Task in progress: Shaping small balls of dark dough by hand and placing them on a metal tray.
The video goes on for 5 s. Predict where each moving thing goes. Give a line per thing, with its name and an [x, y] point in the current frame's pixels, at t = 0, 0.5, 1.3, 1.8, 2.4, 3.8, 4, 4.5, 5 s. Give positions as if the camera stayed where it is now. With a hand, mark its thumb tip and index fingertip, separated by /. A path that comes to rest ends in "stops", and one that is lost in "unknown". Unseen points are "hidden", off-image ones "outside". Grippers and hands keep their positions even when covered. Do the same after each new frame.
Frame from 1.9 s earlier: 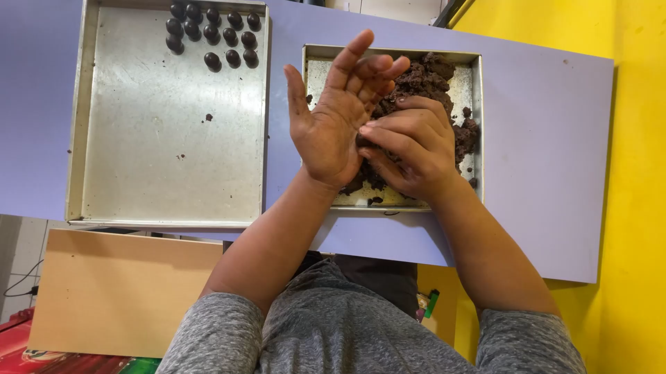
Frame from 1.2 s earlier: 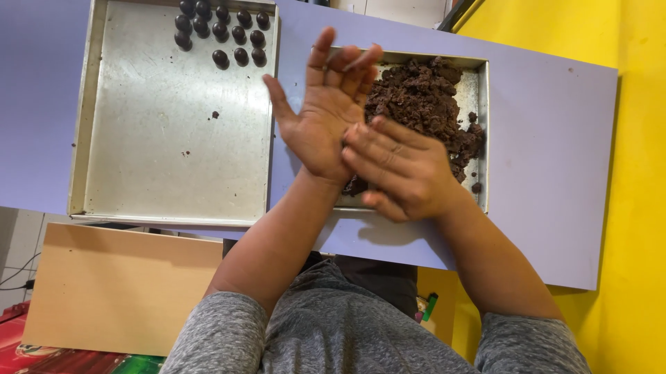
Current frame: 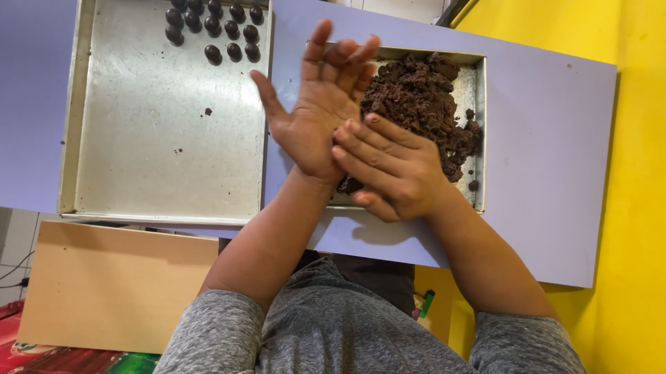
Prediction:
smooth dark dough ball: hidden hidden [343, 138] [344, 139] [351, 143] hidden hidden hidden [359, 132]
left hand: [252, 81]/[329, 27] [266, 80]/[351, 32] [256, 82]/[333, 31] [275, 77]/[358, 38] [272, 79]/[355, 38] [276, 78]/[361, 36] [266, 78]/[348, 26] [279, 73]/[352, 33] [274, 70]/[346, 28]
right hand: [357, 198]/[333, 153] [347, 192]/[329, 143] [370, 192]/[351, 145] [365, 194]/[346, 143] [374, 175]/[355, 150] [350, 199]/[331, 157] [360, 167]/[351, 122] [362, 177]/[347, 132] [381, 162]/[366, 124]

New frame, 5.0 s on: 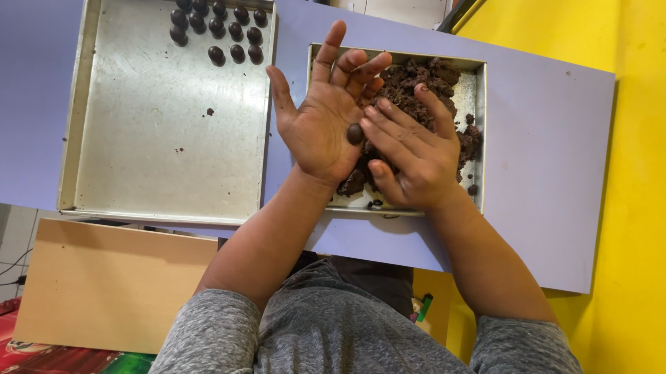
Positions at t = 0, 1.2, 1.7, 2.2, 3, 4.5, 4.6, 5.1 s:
left hand: [270, 71]/[342, 29] [278, 77]/[360, 45] [247, 81]/[319, 36] [254, 80]/[338, 38] [262, 86]/[353, 41] [258, 81]/[338, 33] [263, 82]/[348, 36] [262, 77]/[345, 33]
right hand: [376, 163]/[362, 125] [338, 222]/[320, 177] [369, 188]/[348, 145] [367, 173]/[357, 129] [352, 204]/[332, 155] [368, 152]/[361, 118] [363, 166]/[353, 127] [344, 206]/[327, 173]

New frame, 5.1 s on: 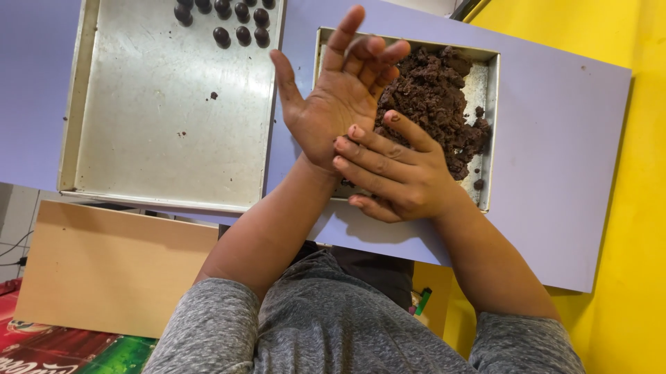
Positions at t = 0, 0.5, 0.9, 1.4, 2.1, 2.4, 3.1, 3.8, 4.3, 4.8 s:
smooth dark dough ball: hidden hidden hidden [366, 112] [390, 120] [420, 108] [227, 30] [192, 38] stops
left hand: [272, 60]/[360, 17] [278, 58]/[373, 22] [272, 60]/[362, 17] [270, 64]/[356, 21] [309, 54]/[391, 35] [415, 89]/[430, 77] [239, 42]/[228, 17] [221, 29]/[208, 3] [445, 106]/[446, 70] [401, 75]/[405, 59]
right hand: [351, 197]/[335, 162] [355, 194]/[338, 142] [349, 190]/[334, 138] [372, 144]/[371, 89] [380, 121]/[401, 112] [412, 109]/[436, 105] [391, 117]/[414, 87] [374, 137]/[372, 119] [393, 144]/[396, 130] [393, 145]/[395, 139]

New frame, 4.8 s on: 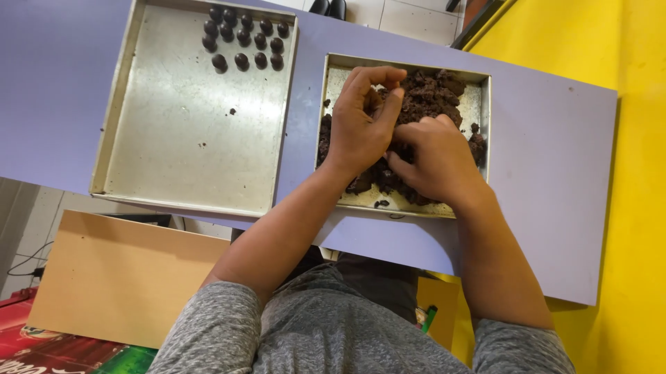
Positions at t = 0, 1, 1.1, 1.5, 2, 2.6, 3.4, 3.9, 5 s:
small lump of dark dough: hidden hidden hidden hidden hidden hidden [422, 102] [414, 108] [364, 133]
left hand: [398, 92]/[402, 77] [368, 95]/[377, 75] [368, 94]/[375, 76] [365, 93]/[368, 71] [367, 96]/[370, 73] [380, 92]/[392, 72] [418, 107]/[421, 87] [411, 97]/[414, 82] [348, 61]/[408, 57]
right hand: [393, 156]/[396, 151] [399, 179]/[399, 157] [401, 177]/[400, 161] [415, 135]/[418, 127] [417, 141]/[419, 125] [421, 113]/[427, 96] [419, 106]/[425, 88] [403, 113]/[418, 96] [369, 136]/[370, 132]

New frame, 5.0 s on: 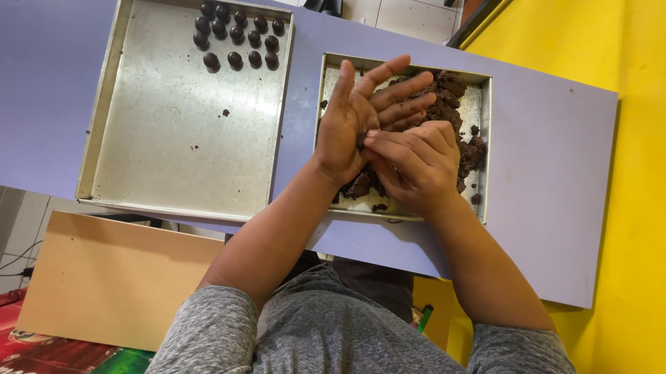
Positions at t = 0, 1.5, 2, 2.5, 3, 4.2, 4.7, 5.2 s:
small lump of dark dough: [363, 140] [356, 155] [410, 124] [434, 122] [428, 127] [422, 114] [423, 120] [413, 112]
left hand: [346, 66]/[409, 61] [312, 71]/[402, 67] [403, 106]/[421, 83] [428, 135]/[433, 102] [428, 134]/[426, 112] [420, 123]/[419, 99] [426, 132]/[424, 106] [420, 121]/[415, 97]
right hand: [368, 144]/[369, 140] [366, 150]/[357, 146] [417, 129]/[421, 118] [443, 118]/[446, 102] [439, 131]/[436, 113] [419, 129]/[433, 107] [421, 126]/[430, 119] [429, 130]/[437, 124]

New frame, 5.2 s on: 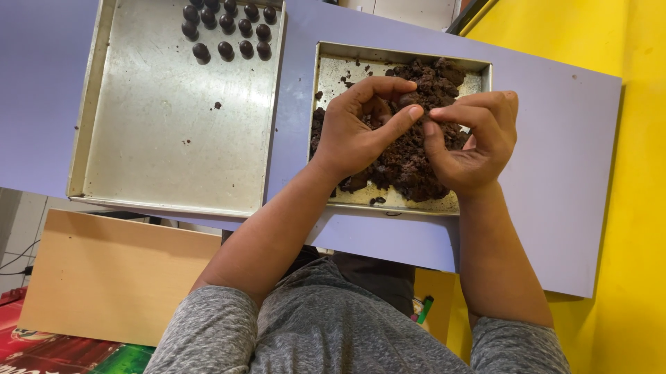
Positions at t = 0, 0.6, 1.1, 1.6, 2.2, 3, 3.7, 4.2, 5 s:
small lump of dark dough: [409, 101] [405, 97] [415, 101] hidden hidden [360, 135] [370, 130] [372, 122] [357, 135]
left hand: [416, 110]/[410, 85] [414, 101]/[411, 83] [419, 109]/[418, 88] [312, 55]/[392, 33] [311, 62]/[387, 38] [319, 64]/[382, 55] [314, 61]/[390, 51] [302, 64]/[382, 44] [287, 68]/[361, 41]
right hand: [426, 119]/[434, 113] [434, 106]/[432, 101] [411, 115]/[425, 96] [360, 147]/[352, 117] [349, 174]/[342, 123] [359, 141]/[358, 116] [364, 135]/[370, 116] [368, 129]/[375, 112] [363, 140]/[356, 122]

